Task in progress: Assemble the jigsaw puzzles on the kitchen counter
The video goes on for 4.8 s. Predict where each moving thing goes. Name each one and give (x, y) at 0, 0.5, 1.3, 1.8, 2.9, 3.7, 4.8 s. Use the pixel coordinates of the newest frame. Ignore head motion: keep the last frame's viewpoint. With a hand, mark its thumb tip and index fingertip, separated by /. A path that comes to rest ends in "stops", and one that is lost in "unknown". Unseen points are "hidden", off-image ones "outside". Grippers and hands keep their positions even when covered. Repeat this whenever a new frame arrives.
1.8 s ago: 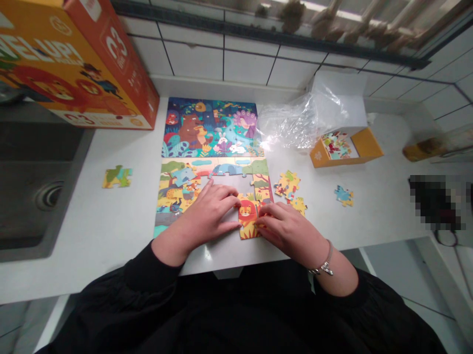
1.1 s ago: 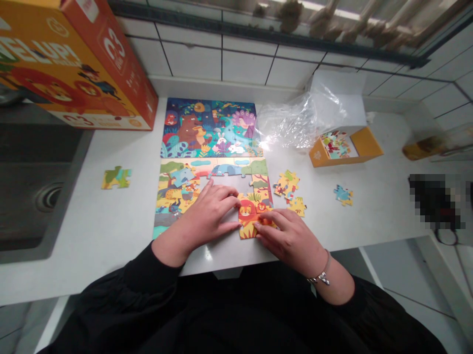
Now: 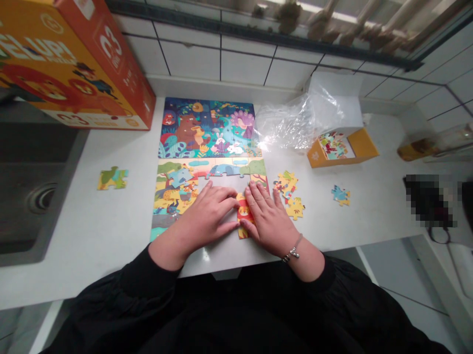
light blue puzzle piece with yellow edge: (176, 180) (181, 178) (210, 191) (243, 214) (324, 194) (316, 198) (316, 201)
yellow puzzle piece with explorer's head: (285, 184) (285, 184) (285, 184) (285, 184) (285, 184) (285, 184) (256, 205)
yellow puzzle piece with explorer's legs: (170, 206) hidden hidden hidden (194, 220) (202, 214) (173, 194)
left hand: (238, 222)/(239, 210) (185, 184)/(182, 173) (210, 196)/(211, 186) (219, 214)/(220, 201) (182, 220)/(199, 207) (203, 227)/(200, 211) (179, 214)/(174, 198)
right hand: (242, 219)/(244, 189) (243, 218)/(245, 189) (244, 218)/(244, 191) (254, 220)/(248, 216) (332, 198)/(334, 193) (324, 199)/(324, 198) (272, 209)/(255, 197)

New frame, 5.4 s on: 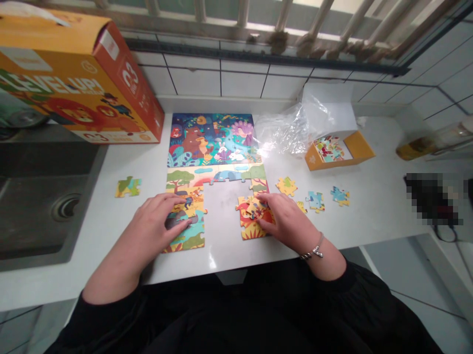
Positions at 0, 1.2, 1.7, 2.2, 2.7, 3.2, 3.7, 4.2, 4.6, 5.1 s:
yellow puzzle piece with explorer's head: (256, 210) (210, 194) stops
yellow puzzle piece with explorer's legs: (184, 205) (198, 217) (205, 216) (211, 213) (213, 212) (211, 211) stops
left hand: (191, 219)/(186, 203) (201, 229)/(199, 217) (207, 228)/(206, 217) (213, 222)/(211, 212) (215, 225)/(212, 213) (215, 224)/(210, 215) (209, 225)/(207, 210) (207, 223)/(208, 216) (206, 224)/(208, 219) (208, 223)/(208, 221)
right hand: (262, 217)/(256, 200) (217, 200)/(209, 201) (225, 210)/(217, 204) (225, 213)/(219, 210) (225, 216)/(218, 213) (224, 216)/(217, 213) (218, 222)/(212, 217) (216, 226)/(209, 220) stops

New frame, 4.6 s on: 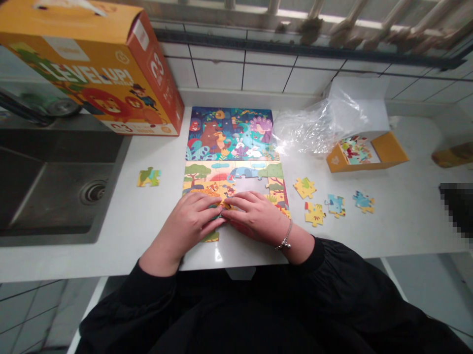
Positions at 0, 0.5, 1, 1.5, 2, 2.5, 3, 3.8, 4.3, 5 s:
green and yellow puzzle piece: (149, 177) (149, 177) (148, 178) (158, 181) (226, 227) (227, 236) (225, 228) (227, 229) (231, 231) (231, 231)
left hand: (222, 218)/(223, 213) (223, 218)/(224, 215) (158, 185)/(140, 175) (164, 184)/(154, 173) (221, 222)/(212, 229) (222, 232)/(211, 249) (214, 235)/(217, 233) (221, 242)/(224, 234) (232, 239)/(236, 234) (227, 240)/(230, 224)
right hand: (230, 220)/(224, 214) (229, 219)/(222, 213) (233, 220)/(223, 213) (242, 205)/(238, 201) (231, 232)/(231, 214) (225, 245)/(228, 232) (231, 240)/(223, 237) (242, 241)/(233, 235) (313, 219)/(313, 203) (314, 218)/(312, 208)

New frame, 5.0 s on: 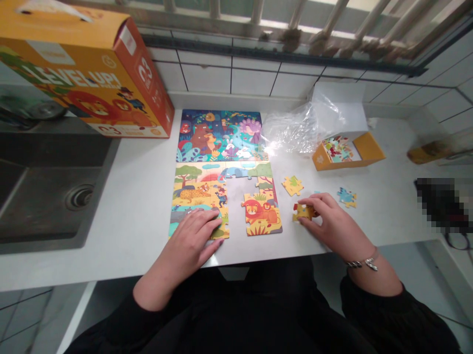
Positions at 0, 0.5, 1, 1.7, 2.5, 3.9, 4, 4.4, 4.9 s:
yellow puzzle piece with green bush: (293, 186) (293, 186) (292, 186) (297, 183) (241, 227) (232, 226) (232, 226) (232, 226) (238, 226)
yellow puzzle piece with red corner: (303, 211) (272, 212) (273, 209) stops
left hand: (218, 239)/(221, 224) (219, 238)/(223, 224) (219, 237)/(223, 225) (219, 237)/(223, 225) (220, 237)/(223, 226) (221, 239)/(226, 232) stops
right hand: (301, 214)/(299, 205) (274, 214)/(273, 210) (289, 190)/(294, 181) (291, 189)/(298, 177) (248, 233)/(242, 226) (241, 236)/(235, 232) (241, 236)/(235, 231) (245, 235)/(240, 228) (253, 235)/(250, 230)

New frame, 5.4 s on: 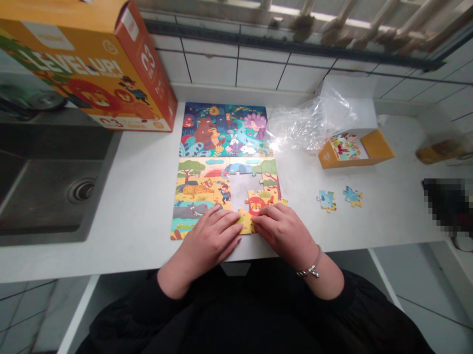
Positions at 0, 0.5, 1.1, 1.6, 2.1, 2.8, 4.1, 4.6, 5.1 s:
yellow puzzle piece with red corner: (282, 204) (282, 204) (282, 204) (280, 209) (263, 208) (266, 213) (270, 216) (246, 205) (239, 203)
left hand: (238, 236)/(242, 230) (239, 236)/(244, 230) (236, 235)/(244, 229) (238, 233)/(244, 230) (241, 235)/(244, 232) (239, 234)/(244, 230) (238, 235)/(244, 232) (233, 227)/(239, 225) (228, 220)/(233, 212)
right hand: (256, 224)/(255, 226) (255, 227)/(257, 230) (251, 227)/(254, 231) (278, 216)/(277, 201) (263, 213)/(262, 205) (275, 208)/(276, 203) (271, 221)/(264, 209) (250, 210)/(243, 201) (245, 210)/(238, 210)

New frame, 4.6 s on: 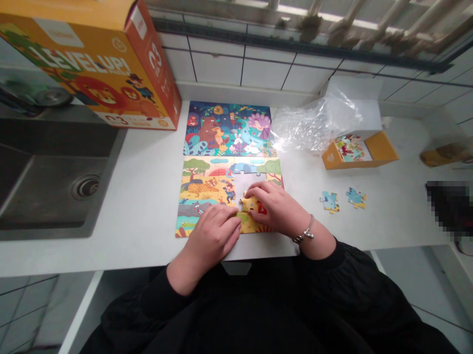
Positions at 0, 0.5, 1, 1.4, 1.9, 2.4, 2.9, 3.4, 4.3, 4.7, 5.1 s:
light blue puzzle piece with yellow edge: (330, 202) (330, 202) (330, 202) (330, 202) (330, 202) (330, 202) (329, 202) (295, 209) (295, 210) (295, 210) hidden
blue elephant puzzle piece: (356, 198) (356, 198) (356, 198) (356, 198) (356, 198) (356, 198) (356, 198) (356, 198) (352, 202) (287, 206) (255, 209)
left hand: (237, 226)/(242, 224) (232, 219)/(236, 211) (232, 219)/(236, 210) (233, 219)/(239, 208) (236, 221)/(241, 212) stops
right hand: (254, 210)/(246, 200) (248, 210)/(242, 209) (248, 209)/(241, 204) (244, 208)/(240, 209) (257, 219)/(247, 215) (300, 205)/(295, 194) (322, 207)/(323, 191) (294, 216)/(292, 202) (345, 207)/(349, 196) (287, 213)/(286, 201) (265, 219)/(260, 203)

